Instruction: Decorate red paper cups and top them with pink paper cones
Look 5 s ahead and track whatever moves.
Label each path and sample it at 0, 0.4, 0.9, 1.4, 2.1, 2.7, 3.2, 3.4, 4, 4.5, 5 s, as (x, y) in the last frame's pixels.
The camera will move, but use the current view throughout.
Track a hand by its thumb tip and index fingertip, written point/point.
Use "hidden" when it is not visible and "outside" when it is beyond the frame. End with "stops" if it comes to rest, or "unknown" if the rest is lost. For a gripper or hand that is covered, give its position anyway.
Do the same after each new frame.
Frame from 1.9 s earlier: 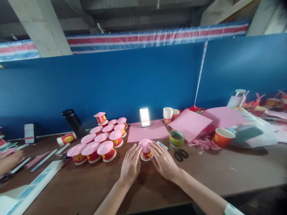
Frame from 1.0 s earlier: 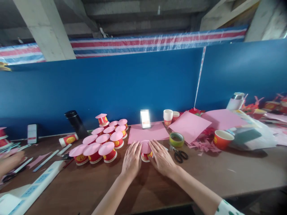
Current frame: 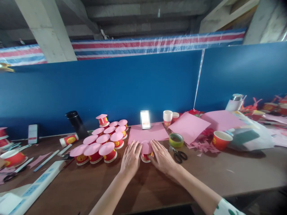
left hand: (136, 154)/(142, 144) (136, 154)/(142, 144) (140, 159)/(145, 149) (140, 158)/(146, 149) (140, 158)/(145, 149) (140, 158)/(145, 149) (140, 158)/(146, 149) (137, 158)/(142, 146) (136, 155)/(142, 144) (135, 152)/(141, 142) (136, 151)/(143, 142)
right hand: (150, 156)/(150, 142) (153, 157)/(150, 145) (153, 156)/(149, 146) (152, 158)/(146, 151) (154, 155)/(148, 148) (153, 150)/(149, 145) (153, 146)/(148, 141) (155, 148)/(152, 140) (150, 156)/(151, 141) stops

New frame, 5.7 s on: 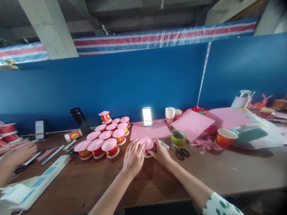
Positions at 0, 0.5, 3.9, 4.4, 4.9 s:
red paper cup with pink cone top: (148, 146) (146, 148) (115, 116) stops
left hand: (140, 152)/(146, 142) (145, 156)/(137, 142) (116, 116)/(108, 110) (114, 114)/(104, 106) (148, 131)/(144, 123)

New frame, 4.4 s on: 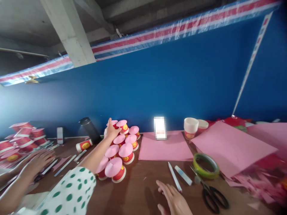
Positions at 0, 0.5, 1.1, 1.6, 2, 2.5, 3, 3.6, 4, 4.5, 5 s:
red paper cup: hidden hidden hidden hidden hidden (190, 125) (190, 125) (190, 124) (190, 123) (191, 121) (192, 112)
left hand: (121, 127)/(111, 117) (161, 160)/(155, 146) (158, 168)/(154, 155) (158, 167)/(156, 156) (161, 169)/(158, 157) (158, 165)/(157, 157) (159, 166)/(158, 159) stops
right hand: (166, 205)/(156, 182) (168, 196)/(163, 176) (164, 200)/(161, 188) (189, 187)/(186, 182) (190, 170)/(188, 167) (194, 129)/(188, 123) (192, 126)/(190, 125) (191, 126)/(191, 125) (192, 126)/(192, 126) (190, 124)/(190, 120) (200, 110)/(198, 113)

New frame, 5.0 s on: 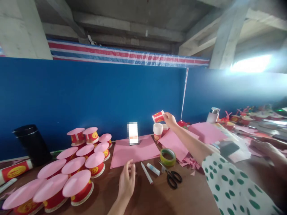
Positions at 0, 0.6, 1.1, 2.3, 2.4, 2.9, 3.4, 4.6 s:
red paper cup: (158, 116) (132, 161) (127, 160) (129, 162) (129, 163) (130, 166) stops
white and blue glue stick: (153, 169) (153, 169) (153, 169) (153, 169) (152, 169) (149, 163) (152, 166) (151, 186)
left hand: (134, 165)/(133, 161) (139, 170)/(132, 161) (127, 162)/(127, 160) (132, 162)/(129, 159) (134, 163)/(128, 160) (135, 165)/(120, 156) (154, 168)/(150, 162) (150, 191)/(150, 184)
right hand: (163, 115)/(162, 117) (143, 159)/(141, 163) (144, 179)/(139, 179) (159, 173)/(156, 169) (160, 173)/(156, 170) (152, 169)/(150, 166) (154, 174)/(151, 169) (156, 173)/(151, 172)

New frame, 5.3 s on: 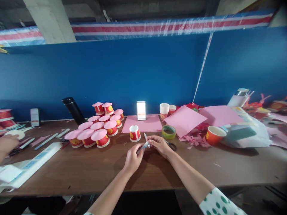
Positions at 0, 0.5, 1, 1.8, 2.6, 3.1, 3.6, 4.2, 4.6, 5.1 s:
white and blue glue stick: (145, 146) (143, 148) (143, 145) (167, 132) (170, 131) stops
white pen: (146, 138) (146, 138) (146, 138) (146, 138) (146, 138) (146, 140) (149, 133) (152, 129) (155, 132) (152, 132)
left hand: (145, 149)/(146, 145) (144, 149)/(146, 146) (145, 149)/(144, 141) (142, 147)/(142, 143) (142, 148)/(142, 143) (142, 149)/(144, 147) (143, 149)/(144, 147) (143, 149)/(145, 147) (137, 143)/(139, 142) (138, 131)/(133, 125)
right hand: (149, 141)/(147, 139) (147, 143)/(146, 142) (149, 138)/(149, 137) (164, 132)/(166, 130) (166, 132)/(168, 130) (146, 147)/(144, 143) (154, 138)/(151, 134) (153, 135)/(152, 133) (152, 137)/(153, 136) (151, 138)/(152, 137)

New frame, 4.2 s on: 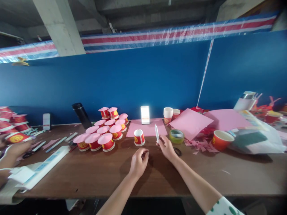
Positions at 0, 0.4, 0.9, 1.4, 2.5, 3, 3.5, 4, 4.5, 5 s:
red paper cup: (139, 137) (139, 137) (140, 137) (143, 133) (141, 137) (141, 137) (140, 137) (141, 137) (140, 137) (141, 132)
white pen: (157, 133) (160, 136) (157, 136) (157, 135) (150, 136) (149, 138) (148, 139) (148, 139) (148, 139) (150, 137)
left hand: (148, 153)/(150, 151) (143, 147)/(144, 146) (143, 135)/(138, 129) (138, 135)/(139, 133) (137, 134)/(139, 133) (138, 135)/(140, 131) (137, 135)/(140, 133) (137, 134)/(141, 133) (137, 134)/(141, 133) (137, 129)/(141, 128)
right hand: (158, 140)/(157, 137) (157, 141)/(158, 140) (156, 143)/(157, 141) (157, 142)/(157, 141) (151, 140)/(149, 137) (149, 142)/(148, 139) (149, 144)/(147, 141) (149, 144)/(147, 141) (149, 144)/(147, 142) (152, 142)/(150, 139)

